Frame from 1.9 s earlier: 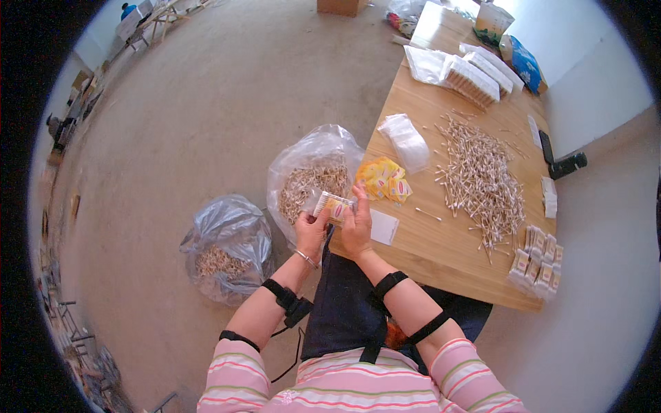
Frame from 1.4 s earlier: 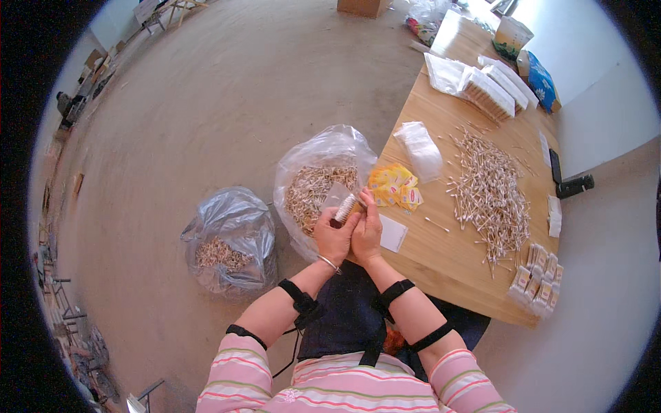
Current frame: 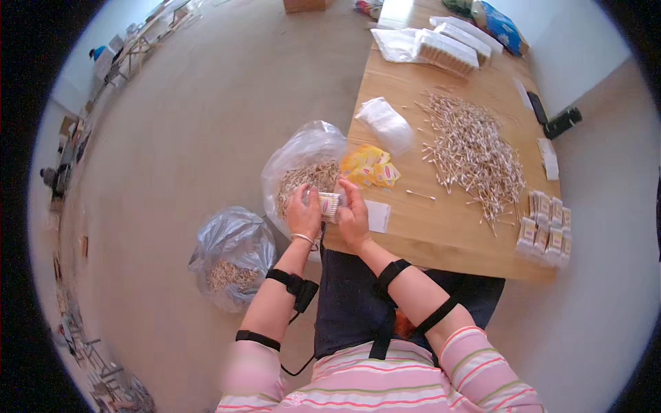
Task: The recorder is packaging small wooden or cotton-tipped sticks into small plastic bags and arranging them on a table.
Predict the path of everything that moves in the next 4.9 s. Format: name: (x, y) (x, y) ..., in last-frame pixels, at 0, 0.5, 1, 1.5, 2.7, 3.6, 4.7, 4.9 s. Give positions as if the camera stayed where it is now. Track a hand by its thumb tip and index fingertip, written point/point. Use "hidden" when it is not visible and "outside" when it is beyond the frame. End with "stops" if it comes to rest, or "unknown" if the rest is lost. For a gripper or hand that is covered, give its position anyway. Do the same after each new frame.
small packet of cotton swabs with yellow label: (327, 204) (328, 209) (329, 207) (328, 204) (315, 202) (314, 203) (315, 197) (313, 197)
left hand: (312, 188)/(305, 185) (312, 189)/(320, 197) (309, 189)/(316, 199) (313, 190)/(310, 192) (323, 198)/(325, 199) (319, 200)/(318, 200) (322, 188)/(325, 194) (323, 188)/(327, 194)
right hand: (344, 205)/(342, 181) (352, 217)/(348, 188) (347, 212)/(346, 185) (329, 201)/(333, 180) stops

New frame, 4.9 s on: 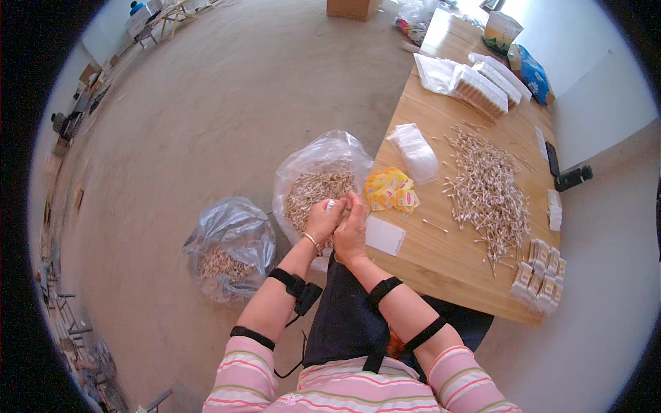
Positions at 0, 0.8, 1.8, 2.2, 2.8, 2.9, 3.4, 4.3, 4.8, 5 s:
small packet of cotton swabs with yellow label: (334, 206) (350, 214) (444, 281) (442, 284) (442, 278) (440, 277) (435, 269) (436, 270) (433, 271) (428, 272)
left hand: (344, 200)/(346, 207) (356, 206)/(357, 209) (444, 297)/(450, 291) (442, 294)/(445, 287) (439, 291)/(442, 284) (437, 289)/(440, 281) (432, 267)/(433, 260) (429, 273)/(434, 261) (429, 274)/(433, 261) (428, 277)/(428, 269)
right hand: (347, 211)/(353, 193) (374, 207)/(370, 200) (457, 293)/(459, 284) (456, 296)/(462, 296) (456, 290)/(463, 283) (454, 284)/(458, 276) (444, 270)/(443, 269) (438, 276)/(442, 263) (437, 278)/(441, 266) (436, 279)/(436, 269)

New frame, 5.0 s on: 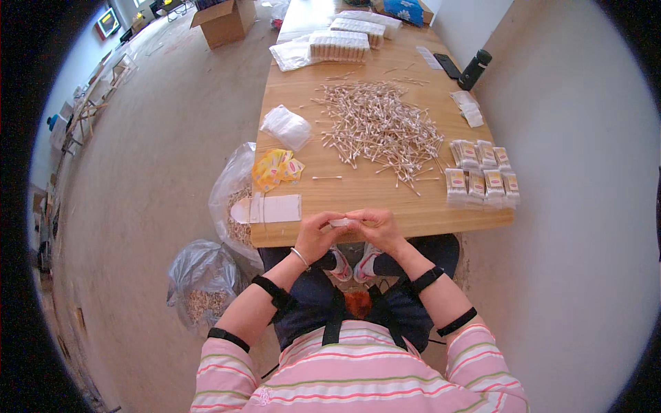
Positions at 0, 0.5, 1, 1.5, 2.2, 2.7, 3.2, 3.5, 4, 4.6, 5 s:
small packet of cotton swabs with yellow label: (340, 222) (342, 219) (343, 220) (342, 218) (342, 218) (342, 219) (345, 219) (345, 219) (354, 216) (355, 232) (361, 233)
left hand: (343, 227)/(341, 219) (341, 218)/(342, 218) (334, 225)/(338, 220) (336, 219)/(335, 212) (335, 218)/(334, 214) (339, 217)/(339, 216) (340, 218)/(339, 218) (338, 215)/(339, 216) (338, 216)/(334, 196) (365, 244)/(370, 226) (364, 245)/(368, 226)
right hand: (350, 225)/(347, 216) (348, 215)/(349, 216) (357, 225)/(350, 216) (349, 215)/(348, 209) (346, 218)/(350, 215) (345, 218)/(351, 214) (348, 217)/(350, 218) (348, 217)/(349, 215) (359, 198)/(356, 205) (355, 211)/(346, 216) (359, 212)/(355, 221)

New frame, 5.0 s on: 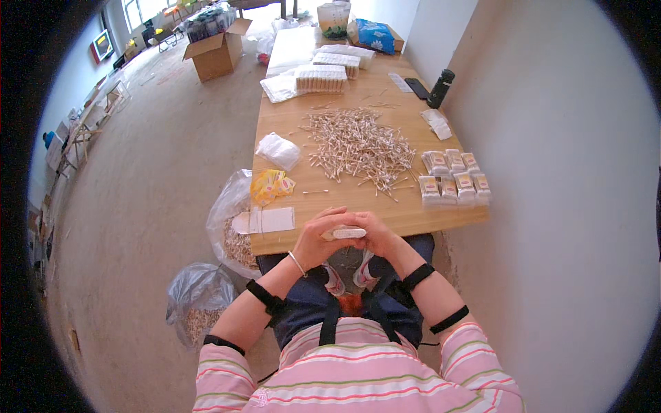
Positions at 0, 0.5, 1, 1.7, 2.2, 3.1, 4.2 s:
small packet of cotton swabs with yellow label: (348, 232) (338, 208) (341, 211) (338, 212) (346, 208) (354, 204) (441, 181)
left hand: (351, 241)/(353, 225) (334, 220)/(331, 207) (340, 223)/(340, 218) (334, 228)/(334, 218) (335, 220)/(334, 217) (339, 212)/(340, 210) (316, 219)/(306, 193)
right hand: (346, 216)/(343, 224) (349, 213)/(346, 205) (346, 220)/(345, 216) (341, 223)/(342, 220) (345, 222)/(347, 220) (353, 214)/(355, 209) (361, 144)/(361, 143)

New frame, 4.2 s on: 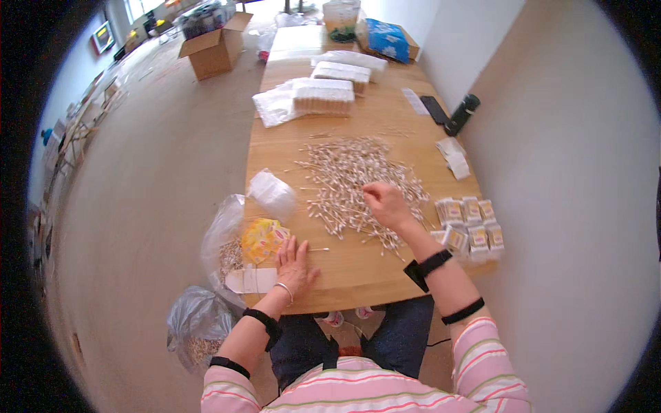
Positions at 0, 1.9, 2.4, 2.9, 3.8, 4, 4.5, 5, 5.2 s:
large clear plastic bag: (275, 106) (289, 71) (291, 84) (262, 204) (293, 255) (297, 258) (322, 268) (362, 289) (361, 291)
stack of large clear plastic bags: (275, 108) (254, 112) (244, 191) (244, 191) (244, 191) hidden hidden hidden hidden
left hand: (314, 270)/(303, 242) (328, 286)/(315, 251) (325, 278)/(312, 244) (308, 249)/(307, 236) (334, 276)/(335, 261) (332, 274)/(333, 271) (340, 277)/(336, 279) (333, 273)/(329, 273) (323, 269)/(321, 269)
right hand: (366, 195)/(366, 192) (314, 64)/(311, 69) (331, 66)/(330, 75) (328, 208)/(326, 206) (336, 281)/(342, 279) (337, 281)/(345, 285) (362, 267)/(373, 261) (387, 263)/(390, 258) (392, 261)/(400, 254)

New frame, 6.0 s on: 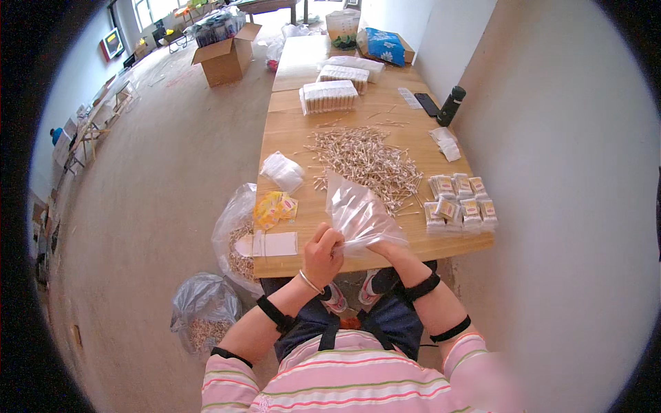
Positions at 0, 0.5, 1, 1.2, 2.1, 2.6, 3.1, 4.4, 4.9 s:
large clear plastic bag: (358, 215) (367, 227) (356, 240) (357, 240) (362, 235) (385, 254) (394, 264) (401, 234) (370, 240)
small packet of cotton swabs with yellow label: (434, 214) (434, 214) (434, 214) (434, 214) (434, 214) (434, 214) (434, 214) (413, 210) (370, 240)
left hand: (337, 245)/(339, 242) (338, 228)/(334, 226) (341, 229)/(343, 226) (335, 227)/(335, 229) (313, 231)/(313, 236) (317, 254)/(314, 249) (372, 220)/(375, 208) (391, 219)/(382, 213) (349, 228)/(344, 226)
right hand: (348, 223)/(355, 207) (352, 214)/(356, 203) (334, 233)/(330, 224) (335, 241)/(333, 232) (352, 249)/(356, 243) (372, 260)/(378, 265) (386, 276)/(391, 276) (376, 238)/(379, 238) (354, 262)/(356, 257)

